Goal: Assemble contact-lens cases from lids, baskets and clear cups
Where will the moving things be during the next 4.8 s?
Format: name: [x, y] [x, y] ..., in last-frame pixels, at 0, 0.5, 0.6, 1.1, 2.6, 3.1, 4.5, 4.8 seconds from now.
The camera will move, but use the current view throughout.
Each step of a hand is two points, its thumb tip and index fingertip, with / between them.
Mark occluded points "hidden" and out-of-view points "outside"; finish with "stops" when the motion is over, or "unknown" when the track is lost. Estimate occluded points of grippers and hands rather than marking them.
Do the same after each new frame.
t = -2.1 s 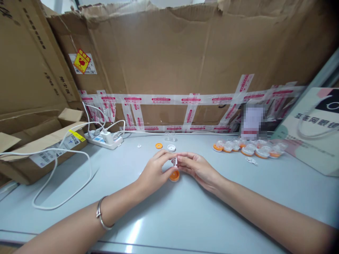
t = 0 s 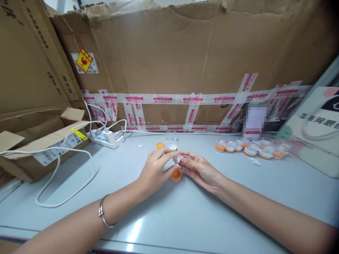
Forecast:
white lens basket assembly: [177, 159] [176, 161] [176, 161] [177, 162] [178, 161] [177, 166] [175, 170] [176, 170]
left hand: [178, 165]/[182, 154] [177, 166]/[180, 155] [177, 166]/[180, 156] [179, 168]/[181, 157] [177, 183]/[174, 171] [176, 179]/[174, 172] [177, 180]/[174, 173] [179, 181]/[175, 174]
right hand: [181, 158]/[178, 154] [181, 159]/[178, 157] [180, 159]/[177, 158] [178, 160]/[178, 160] [178, 163]/[176, 160] [176, 166]/[174, 164] [176, 172]/[173, 172] [175, 175]/[174, 170]

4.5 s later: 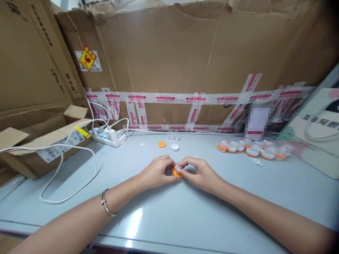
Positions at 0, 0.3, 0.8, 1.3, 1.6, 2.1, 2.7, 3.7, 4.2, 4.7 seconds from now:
orange lid with white base: [177, 172] [177, 171] [175, 168] [172, 162] [173, 158] [178, 159] [177, 159] [180, 162] [178, 163] [176, 166]
white lens basket assembly: [179, 169] [179, 169] [176, 164] [175, 158] [176, 153] [180, 155] [182, 156] [184, 158] [183, 160] [182, 163]
clear plastic cup: [177, 137] [177, 137] [177, 137] [179, 136] [188, 137] [191, 144] [192, 148] [188, 153] [186, 155] [184, 160]
left hand: [181, 179]/[177, 172] [182, 180]/[178, 173] [180, 174]/[177, 167] [176, 168]/[176, 159] [178, 162]/[179, 155] [181, 163]/[183, 151] [182, 165]/[178, 155] [185, 167]/[183, 160] [187, 169]/[178, 161] [185, 179]/[178, 161]
right hand: [179, 171]/[176, 171] [178, 174]/[178, 169] [177, 139]/[180, 133] [178, 136]/[182, 128] [187, 140]/[190, 133] [192, 151]/[193, 141] [190, 156]/[191, 146] [187, 162]/[188, 157] [185, 162]/[188, 157] [179, 169]/[182, 156]

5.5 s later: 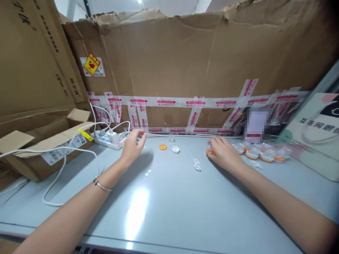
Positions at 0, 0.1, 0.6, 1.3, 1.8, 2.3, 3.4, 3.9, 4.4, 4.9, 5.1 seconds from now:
orange lid with white base: [210, 152] [213, 152] [215, 153] [220, 155] stops
orange lid: [163, 147] [163, 147] [163, 147] [165, 148] [188, 175] [190, 186] [189, 178] [185, 179] [185, 178] [181, 178] [181, 179]
white gear disc: [144, 147] [142, 146] [152, 145] [186, 187] [186, 187] [186, 187] hidden [185, 179] [184, 178] [180, 178] hidden
left hand: [146, 136]/[147, 135] [142, 139]/[144, 138] [154, 147]/[155, 149] [164, 153]/[167, 151] [183, 176]/[187, 180] [180, 179]/[186, 178] [182, 180]/[186, 184] [144, 163]/[145, 165] [141, 166]/[141, 165] [172, 166]/[173, 168] [182, 176]/[181, 177]
right hand: [211, 151]/[209, 145] [214, 150]/[213, 144] [207, 148]/[208, 139] [197, 157]/[193, 152] [199, 156]/[194, 153] [197, 158]/[193, 157] [191, 192]/[189, 173] [186, 184]/[185, 180] [186, 183]/[183, 178] [182, 185]/[179, 177] [181, 186]/[180, 178]

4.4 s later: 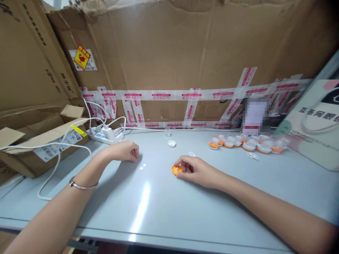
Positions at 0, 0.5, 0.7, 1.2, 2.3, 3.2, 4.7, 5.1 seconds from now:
tiny white gear: [145, 165] [145, 165] [145, 165] [145, 165] [145, 165] [145, 165] [169, 168] hidden
left hand: [135, 160]/[135, 159] [165, 159]/[166, 161] [174, 168]/[174, 170] [173, 170]/[176, 172] [169, 167]/[176, 170] [143, 160]/[144, 160] [150, 164]/[152, 160] [139, 171]/[141, 171]
right hand: [178, 175]/[176, 170] [174, 177]/[173, 170] [174, 178]/[173, 171] [173, 177]/[172, 169] [175, 171]/[173, 169] [174, 171]/[172, 171] [173, 171]/[173, 167] [174, 169]/[174, 162]

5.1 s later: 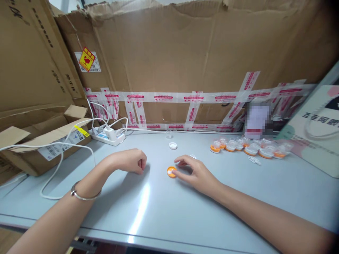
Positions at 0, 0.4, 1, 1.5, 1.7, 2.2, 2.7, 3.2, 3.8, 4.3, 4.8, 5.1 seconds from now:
orange lid: [172, 171] [171, 172] [171, 171] [171, 172] [172, 172] [172, 172] [172, 172] [172, 173] [175, 165] stops
white round lid base: [173, 145] [173, 145] [173, 145] [173, 145] [173, 145] [173, 145] [173, 150] [166, 153] [166, 161] [171, 163] stops
white gear disc: [172, 171] [171, 172] [171, 171] [171, 172] [172, 172] [172, 172] [172, 172] [172, 173] [175, 165] hidden hidden hidden
tiny white gear: hidden hidden hidden hidden hidden [172, 170] [172, 170] [174, 171] [177, 163] hidden hidden hidden
tiny white gear: [142, 170] [171, 162] [169, 170] [169, 171] [170, 172] [172, 175] [172, 175] [171, 176] [175, 168] hidden hidden hidden
left hand: [140, 173]/[142, 172] [169, 164]/[170, 164] [173, 177]/[171, 168] [173, 176]/[172, 170] [170, 170]/[170, 169] [168, 152]/[170, 146] [171, 149]/[173, 147] [167, 151]/[169, 148] [165, 162]/[171, 157] [173, 165]/[175, 161] [173, 168]/[173, 161] [173, 168]/[172, 161]
right hand: [175, 171]/[175, 165] [179, 162]/[175, 159] [177, 170]/[174, 173] [179, 173]/[175, 178] [180, 173]/[175, 178] [188, 153]/[186, 152] [173, 189]/[174, 165] [173, 182]/[172, 171] [175, 172]/[173, 162] [173, 172]/[169, 162] [173, 171]/[172, 158] [173, 170]/[177, 159]

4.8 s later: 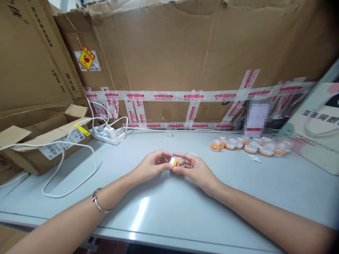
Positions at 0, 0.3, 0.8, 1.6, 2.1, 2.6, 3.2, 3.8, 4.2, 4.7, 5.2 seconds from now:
white round lid base: [172, 162] [172, 162] [170, 163] [167, 168] [167, 167] [166, 166] [169, 168] [171, 161] [170, 164] stops
white basket half: hidden hidden hidden [193, 154] [191, 155] [192, 156] [193, 156] [193, 156] [193, 156] [194, 152] [177, 157]
left hand: [173, 166]/[174, 159] [173, 166]/[173, 159] [172, 169]/[176, 160] [170, 175]/[172, 167] [169, 173]/[173, 166] [169, 172]/[172, 164] [171, 175]/[175, 165] [173, 168]/[178, 155] [173, 172]/[178, 160] [172, 174]/[174, 161] [171, 166]/[177, 157]
right hand: [173, 169]/[172, 157] [174, 168]/[177, 157] [175, 167]/[176, 159] [191, 161]/[190, 157] [190, 155]/[187, 153] [191, 155]/[187, 152] [191, 153]/[189, 151] [177, 159]/[173, 161] [186, 148]/[185, 151] [195, 155]/[192, 157] [176, 160]/[176, 161]

